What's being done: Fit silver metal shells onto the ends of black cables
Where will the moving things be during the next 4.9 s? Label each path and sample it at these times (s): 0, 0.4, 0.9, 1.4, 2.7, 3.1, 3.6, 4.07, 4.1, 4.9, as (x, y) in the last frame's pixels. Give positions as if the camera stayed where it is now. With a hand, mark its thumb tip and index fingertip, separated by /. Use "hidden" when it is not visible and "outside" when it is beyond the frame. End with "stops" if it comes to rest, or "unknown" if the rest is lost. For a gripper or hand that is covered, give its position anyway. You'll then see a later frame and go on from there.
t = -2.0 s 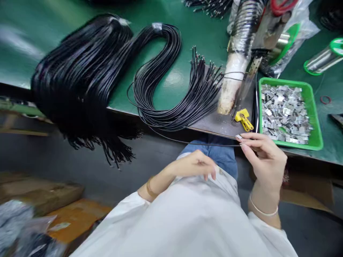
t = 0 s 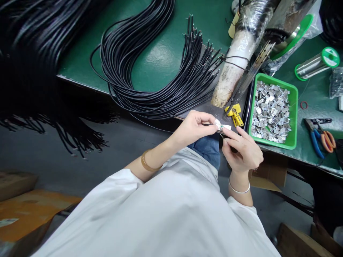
silver metal shell: (226, 128) (226, 121) (227, 116) (227, 114) (227, 119) (229, 117) (229, 125) (228, 125) (228, 124) (227, 116)
left hand: (223, 131)/(220, 131) (222, 124)/(224, 126) (223, 117)/(224, 119) (222, 117)/(222, 119) (221, 122)/(221, 124) (222, 120)/(224, 120) (226, 127)/(222, 129) (221, 131)/(225, 131) (222, 130)/(224, 129) (225, 119)/(222, 120)
right hand: (222, 140)/(223, 143) (226, 130)/(228, 129) (228, 123)/(227, 122) (226, 124)/(227, 123) (238, 128)/(243, 124) (227, 125)/(229, 124) (227, 130)/(228, 129) (231, 128)/(234, 128) (230, 129)/(233, 129) (226, 123)/(227, 123)

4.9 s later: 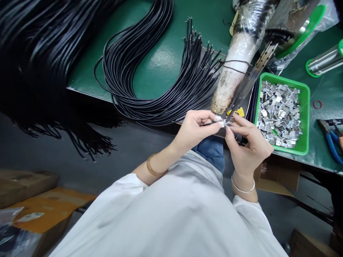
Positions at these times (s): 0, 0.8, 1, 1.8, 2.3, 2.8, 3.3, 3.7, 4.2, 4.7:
black cable: hidden hidden hidden (142, 132) (158, 138) (159, 137) (156, 138) (153, 140) (155, 138) (156, 138)
silver metal shell: (228, 121) (225, 152) (212, 157) hidden hidden hidden hidden hidden hidden hidden
silver metal shell: hidden hidden hidden (299, 130) (227, 131) (241, 130) (222, 136) (227, 133) (235, 128) (227, 129)
left hand: (226, 125)/(223, 126) (218, 153)/(217, 155) (208, 158)/(210, 154) (204, 116)/(205, 109) (225, 141)/(220, 138) (227, 143)/(222, 150) (226, 150)/(215, 158) (220, 144)/(222, 146) (222, 135)/(220, 135) (224, 132)/(223, 134)

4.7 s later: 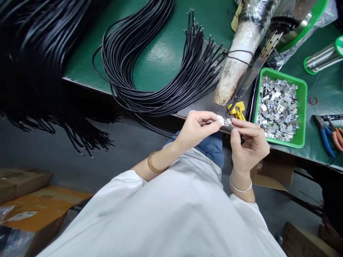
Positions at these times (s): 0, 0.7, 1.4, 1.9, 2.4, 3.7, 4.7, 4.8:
silver metal shell: (229, 121) (229, 117) (230, 114) (231, 113) (231, 113) (230, 114) stops
left hand: (226, 124)/(225, 126) (224, 119)/(224, 121) (223, 118)/(224, 119) (224, 118)/(224, 118) (223, 117)/(224, 118) (224, 118)/(223, 121) stops
right hand: (233, 129)/(236, 130) (230, 129)/(232, 130) (228, 125)/(232, 125) (228, 125)/(231, 125) (230, 125)/(231, 126) (229, 122)/(231, 123) (229, 122)/(230, 122) (229, 121)/(230, 121)

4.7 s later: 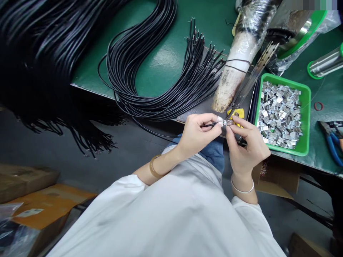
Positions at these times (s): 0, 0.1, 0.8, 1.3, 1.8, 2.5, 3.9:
right hand: (228, 128)/(229, 128) (228, 128)/(229, 128) (271, 142)/(294, 139) (229, 128)/(231, 129) (228, 130)/(230, 131) (229, 128)/(230, 128) (227, 133)/(229, 132)

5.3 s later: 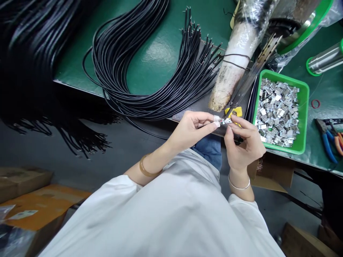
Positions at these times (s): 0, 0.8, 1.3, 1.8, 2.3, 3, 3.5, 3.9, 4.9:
black cable: hidden hidden hidden hidden (155, 117) (132, 125) (148, 134) stops
silver metal shell: (227, 121) (227, 120) (226, 124) (210, 148) hidden hidden hidden hidden hidden
silver metal shell: hidden hidden hidden hidden hidden (281, 142) (232, 131) (223, 130) (236, 129)
left hand: (224, 126)/(224, 125) (223, 122)/(221, 126) (221, 127)/(219, 130) (205, 151)/(206, 151) (196, 98)/(200, 98) (178, 84)/(170, 82) (223, 140)/(217, 135) (229, 142)/(218, 146) (221, 137)/(219, 131)
right hand: (227, 129)/(230, 129) (226, 126)/(227, 126) (233, 133)/(235, 133) unknown

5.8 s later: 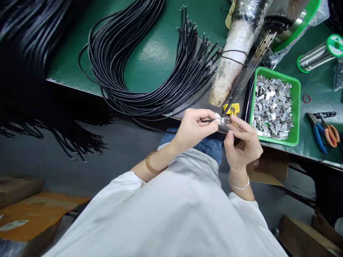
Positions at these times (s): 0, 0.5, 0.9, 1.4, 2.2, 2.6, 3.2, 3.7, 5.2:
silver metal shell: (225, 120) (227, 114) (225, 115) (226, 117) (225, 119) (232, 127) (230, 124) (225, 116) (221, 145)
left hand: (221, 122)/(221, 123) (221, 115)/(222, 118) (220, 117)/(221, 119) (220, 121)/(220, 122) (221, 120)/(222, 122) (227, 130)/(223, 129) (222, 131)/(224, 131) (219, 119)/(220, 121) (213, 145)/(215, 147)
right hand: (226, 132)/(229, 134) (227, 126)/(229, 127) (226, 125)/(228, 125) (225, 129)/(229, 129) (223, 127)/(226, 128) (229, 131)/(231, 131) (233, 128)/(237, 128) (225, 123)/(228, 122) unknown

